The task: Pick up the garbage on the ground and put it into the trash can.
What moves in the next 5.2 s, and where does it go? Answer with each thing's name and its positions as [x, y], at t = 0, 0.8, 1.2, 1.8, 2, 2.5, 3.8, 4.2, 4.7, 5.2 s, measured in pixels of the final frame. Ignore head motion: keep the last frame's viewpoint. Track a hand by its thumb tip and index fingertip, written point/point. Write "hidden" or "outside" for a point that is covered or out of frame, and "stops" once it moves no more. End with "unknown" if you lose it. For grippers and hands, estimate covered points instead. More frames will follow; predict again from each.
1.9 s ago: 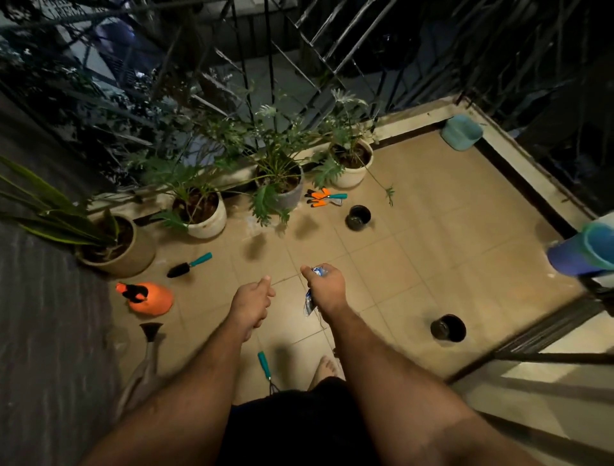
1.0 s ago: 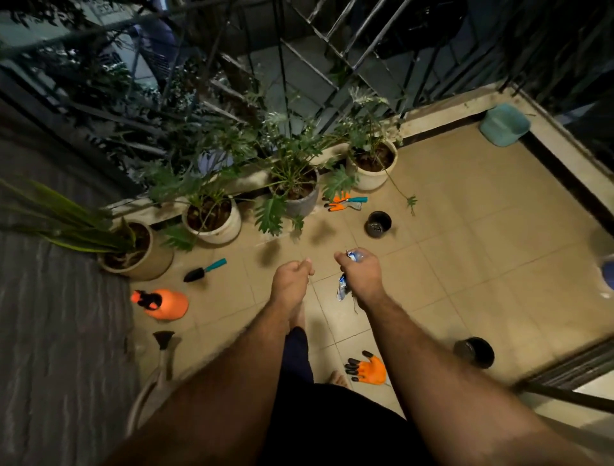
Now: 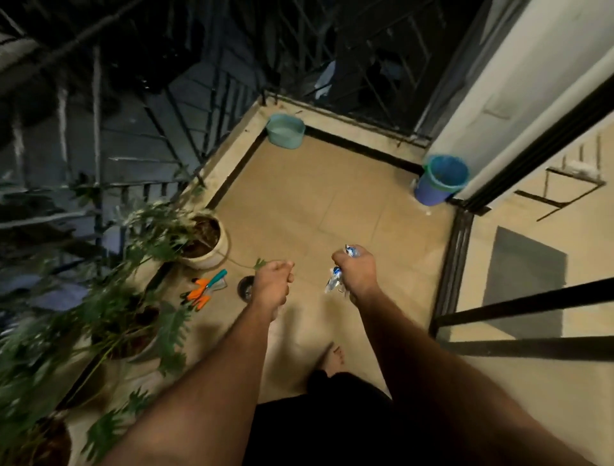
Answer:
crumpled blue and white wrappers: [338, 271] [427, 128] [461, 106] [518, 82] [517, 78] [490, 114] [453, 169] stops
small white and red carton: hidden hidden hidden [494, 59] [496, 61] [468, 106] hidden [442, 175] [458, 152] hidden
left hand: [289, 264]/[294, 268] [402, 76]/[403, 101] [449, 52]/[445, 77] [506, 37]/[500, 62] [510, 41]/[502, 64] [486, 97]/[479, 109] [460, 154]/[453, 165] [442, 173]/[444, 176] [463, 144]/[455, 153] [511, 87]/[496, 110]
right hand: [335, 261]/[338, 260] [430, 112]/[428, 119] [467, 89]/[467, 97] [520, 73]/[521, 75] [521, 71]/[521, 74] [497, 109]/[495, 114] [474, 170]/[467, 172] [450, 177]/[449, 175] [469, 161]/[465, 161] [496, 117]/[497, 139]

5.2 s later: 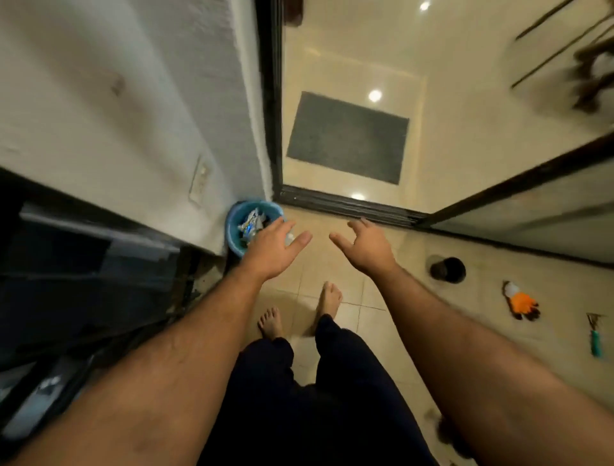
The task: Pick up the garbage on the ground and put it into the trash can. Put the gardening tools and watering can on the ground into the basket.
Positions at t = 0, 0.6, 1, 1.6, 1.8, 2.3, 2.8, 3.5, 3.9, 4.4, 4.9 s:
left hand: [313, 226]/[295, 224] [553, 374]/[530, 325] outside outside outside outside outside outside outside outside outside
right hand: [332, 233]/[350, 224] [561, 411]/[584, 414] outside outside outside outside outside outside outside outside outside

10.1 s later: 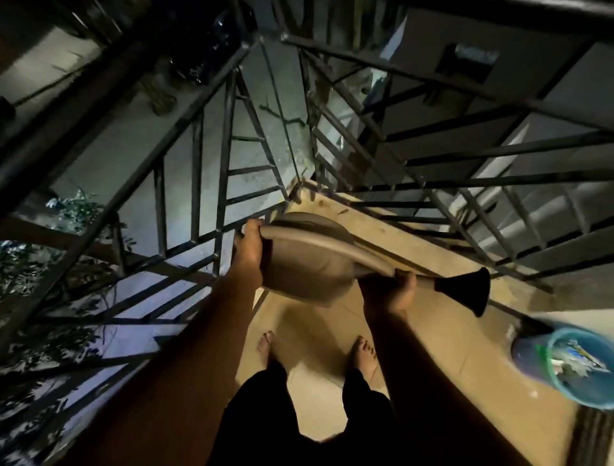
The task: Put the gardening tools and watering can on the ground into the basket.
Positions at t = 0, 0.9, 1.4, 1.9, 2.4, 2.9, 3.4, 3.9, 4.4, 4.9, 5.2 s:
beige watering can with black nozzle: [307, 258] [290, 288] [289, 290] [289, 284] [289, 282] [339, 328] [339, 328] [339, 328] hidden hidden hidden

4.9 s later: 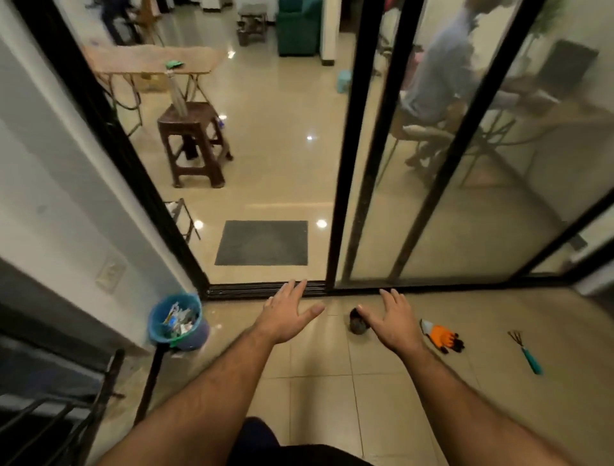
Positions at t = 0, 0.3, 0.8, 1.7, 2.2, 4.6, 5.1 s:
left hand: [322, 303]/[302, 278] [373, 281]/[361, 261] [468, 299]/[467, 286] outside outside outside outside
right hand: [358, 305]/[382, 289] [407, 297]/[427, 306] [504, 341]/[542, 370] outside outside outside outside

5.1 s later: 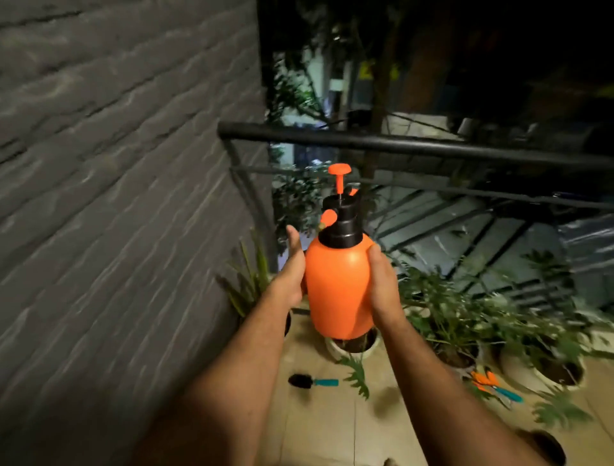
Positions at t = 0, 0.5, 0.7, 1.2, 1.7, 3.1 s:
orange pump spray bottle: [340, 274] [533, 267] outside outside outside outside
left hand: [293, 220]/[332, 239] [555, 190]/[606, 240] outside outside outside outside
right hand: [373, 244]/[354, 254] outside/[612, 238] outside outside outside outside

